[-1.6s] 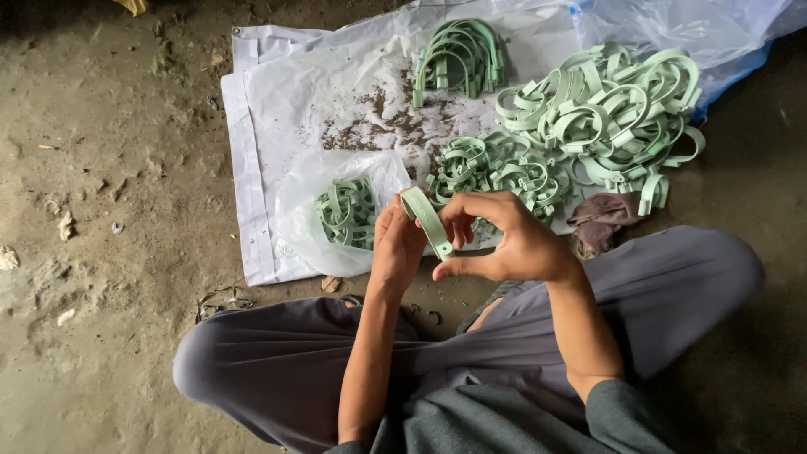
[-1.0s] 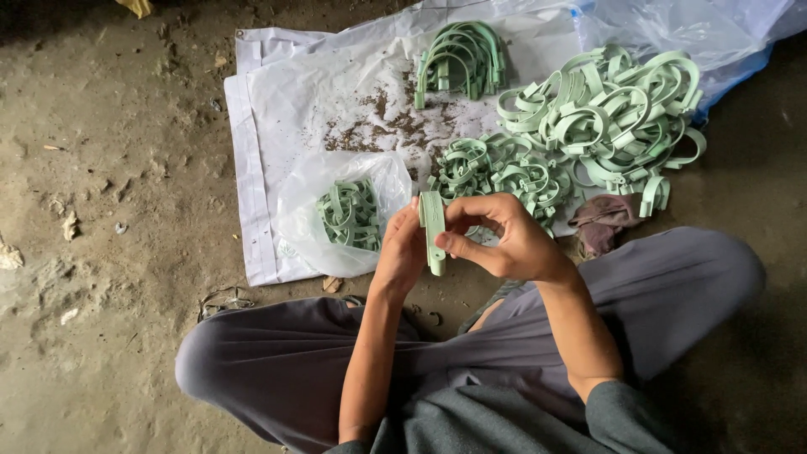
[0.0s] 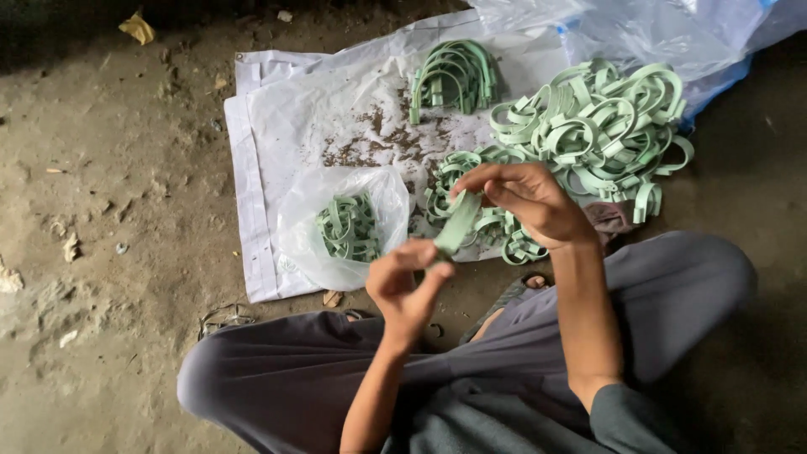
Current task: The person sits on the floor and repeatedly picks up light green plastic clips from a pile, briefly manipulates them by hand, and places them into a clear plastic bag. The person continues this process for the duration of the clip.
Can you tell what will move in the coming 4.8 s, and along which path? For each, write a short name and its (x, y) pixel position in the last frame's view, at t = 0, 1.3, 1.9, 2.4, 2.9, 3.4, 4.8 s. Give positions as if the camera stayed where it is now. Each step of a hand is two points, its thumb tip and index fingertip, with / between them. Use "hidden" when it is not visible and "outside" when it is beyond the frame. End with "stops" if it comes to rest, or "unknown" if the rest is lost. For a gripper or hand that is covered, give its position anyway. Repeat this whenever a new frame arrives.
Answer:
light green plastic clip: (458, 223) (330, 226) hidden hidden hidden hidden hidden
light green plastic clip: hidden hidden hidden (437, 184) (429, 204) (427, 206) hidden
left hand: (456, 264)/(437, 253) (335, 242)/(334, 244) (373, 214)/(367, 226) (414, 214)/(401, 196) (438, 243)/(432, 233) (434, 245)/(428, 234) (402, 206)/(390, 199)
right hand: (484, 186)/(462, 190) (487, 163)/(491, 148) (449, 219)/(452, 215) (439, 179)/(442, 176) (434, 195)/(437, 198) (437, 203)/(435, 205) (430, 197)/(433, 199)

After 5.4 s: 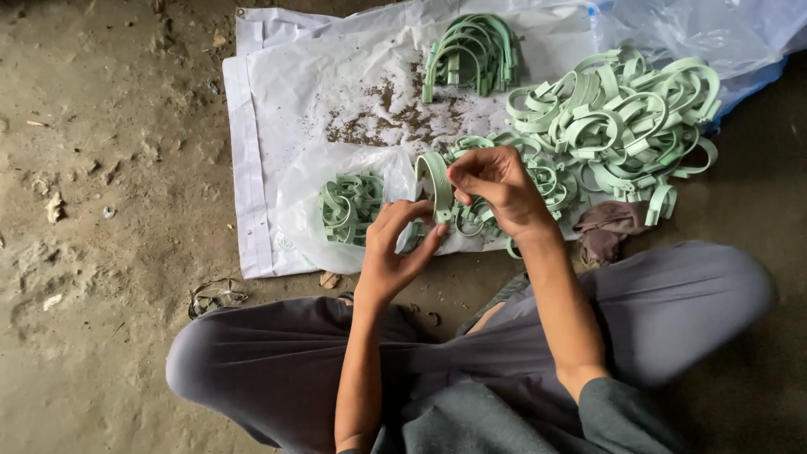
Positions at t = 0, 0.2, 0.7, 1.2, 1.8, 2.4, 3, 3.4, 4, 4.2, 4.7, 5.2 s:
light green plastic clip: (439, 183) (441, 184) (430, 180) (340, 196) hidden hidden hidden hidden hidden hidden hidden hidden
light green plastic clip: hidden hidden hidden hidden hidden (485, 183) (442, 185) (443, 217) (445, 221) (444, 220) stops
left hand: (446, 227)/(439, 209) (442, 227)/(437, 211) (443, 215)/(429, 193) (356, 217)/(349, 213) (365, 209)/(341, 201) (370, 192)/(353, 183) (446, 217)/(458, 210) (423, 223)/(449, 223) (432, 224)/(454, 239) (430, 224)/(452, 236) (448, 262)/(447, 239) (446, 264)/(448, 237)
right hand: (446, 175)/(446, 179) (452, 179)/(452, 184) (441, 178)/(439, 181) (480, 200)/(477, 199) (483, 213)/(485, 213) (479, 200)/(491, 186) (454, 195)/(444, 188) (452, 245)/(449, 237) (458, 248)/(446, 238) (459, 247)/(447, 235) (456, 226)/(440, 182) (463, 228)/(446, 186)

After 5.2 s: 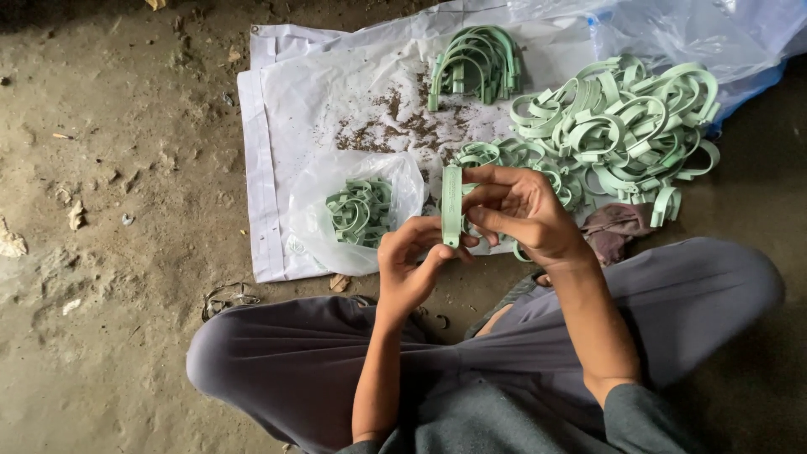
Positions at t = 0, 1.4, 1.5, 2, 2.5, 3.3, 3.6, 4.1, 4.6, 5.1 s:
light green plastic clip: (451, 206) (448, 251) (442, 252) (438, 233) (333, 210) hidden hidden hidden hidden hidden
light green plastic clip: hidden hidden hidden hidden hidden hidden (495, 160) (503, 116) (485, 155) (489, 171)
left hand: (456, 248)/(458, 226) (459, 222)/(442, 211) (455, 222)/(443, 215) (437, 211)/(424, 206) (343, 216)/(341, 212) (401, 219)/(413, 207) (396, 211)/(403, 199) (418, 188)/(432, 177) (484, 212)/(475, 179) (496, 213)/(487, 187)
right hand: (471, 218)/(455, 179) (460, 213)/(443, 208) (458, 221)/(440, 213) (452, 207)/(426, 192) (507, 165)/(495, 138) (486, 170)/(485, 157) (490, 162)/(495, 155) (518, 90)/(511, 76) (482, 107)/(471, 129) (500, 154)/(484, 130)

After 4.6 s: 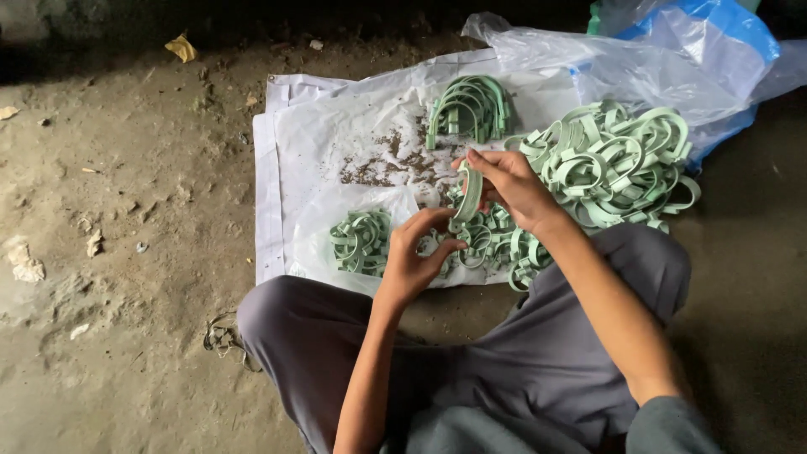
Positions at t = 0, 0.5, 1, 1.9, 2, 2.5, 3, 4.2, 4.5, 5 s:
light green plastic clip: (470, 192) (475, 206) (470, 208) (349, 238) (348, 237) hidden hidden hidden hidden hidden
left hand: (470, 243)/(461, 212) (480, 243)/(471, 220) (478, 243)/(467, 220) (351, 260)/(363, 256) (361, 259)/(359, 253) (418, 243)/(411, 227) (417, 246)/(409, 230) (425, 243)/(416, 227) stops
right hand: (468, 151)/(459, 169) (486, 191)/(471, 170) (475, 194)/(463, 173) (513, 172)/(511, 160) (513, 192)/(507, 182) (534, 250)/(548, 244) (529, 251)/(543, 244) (516, 233)/(522, 224) (510, 247)/(528, 252) (505, 216)/(513, 215)

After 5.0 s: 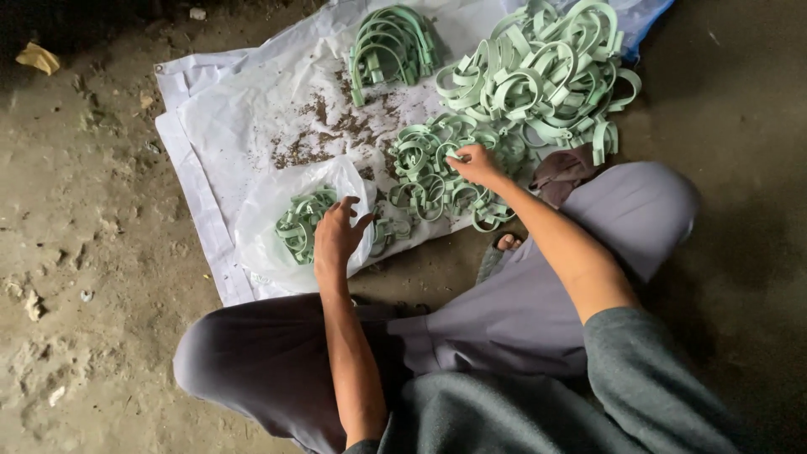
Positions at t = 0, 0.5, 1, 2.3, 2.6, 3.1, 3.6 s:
light green plastic clip: hidden (478, 154) (459, 155) (349, 202) (351, 204) (332, 197) (293, 221)
left hand: (369, 218)/(358, 203) (372, 217)/(360, 202) (372, 219)/(360, 205) (377, 251)/(357, 240) (359, 246)/(357, 240) (326, 228)/(332, 223) (303, 234)/(307, 248)
right hand: (448, 159)/(457, 156) (472, 166)/(484, 152) (462, 152)/(462, 152) (364, 247)/(380, 225) (364, 258)/(369, 228) (359, 241)/(343, 228) (502, 35)/(504, 24)

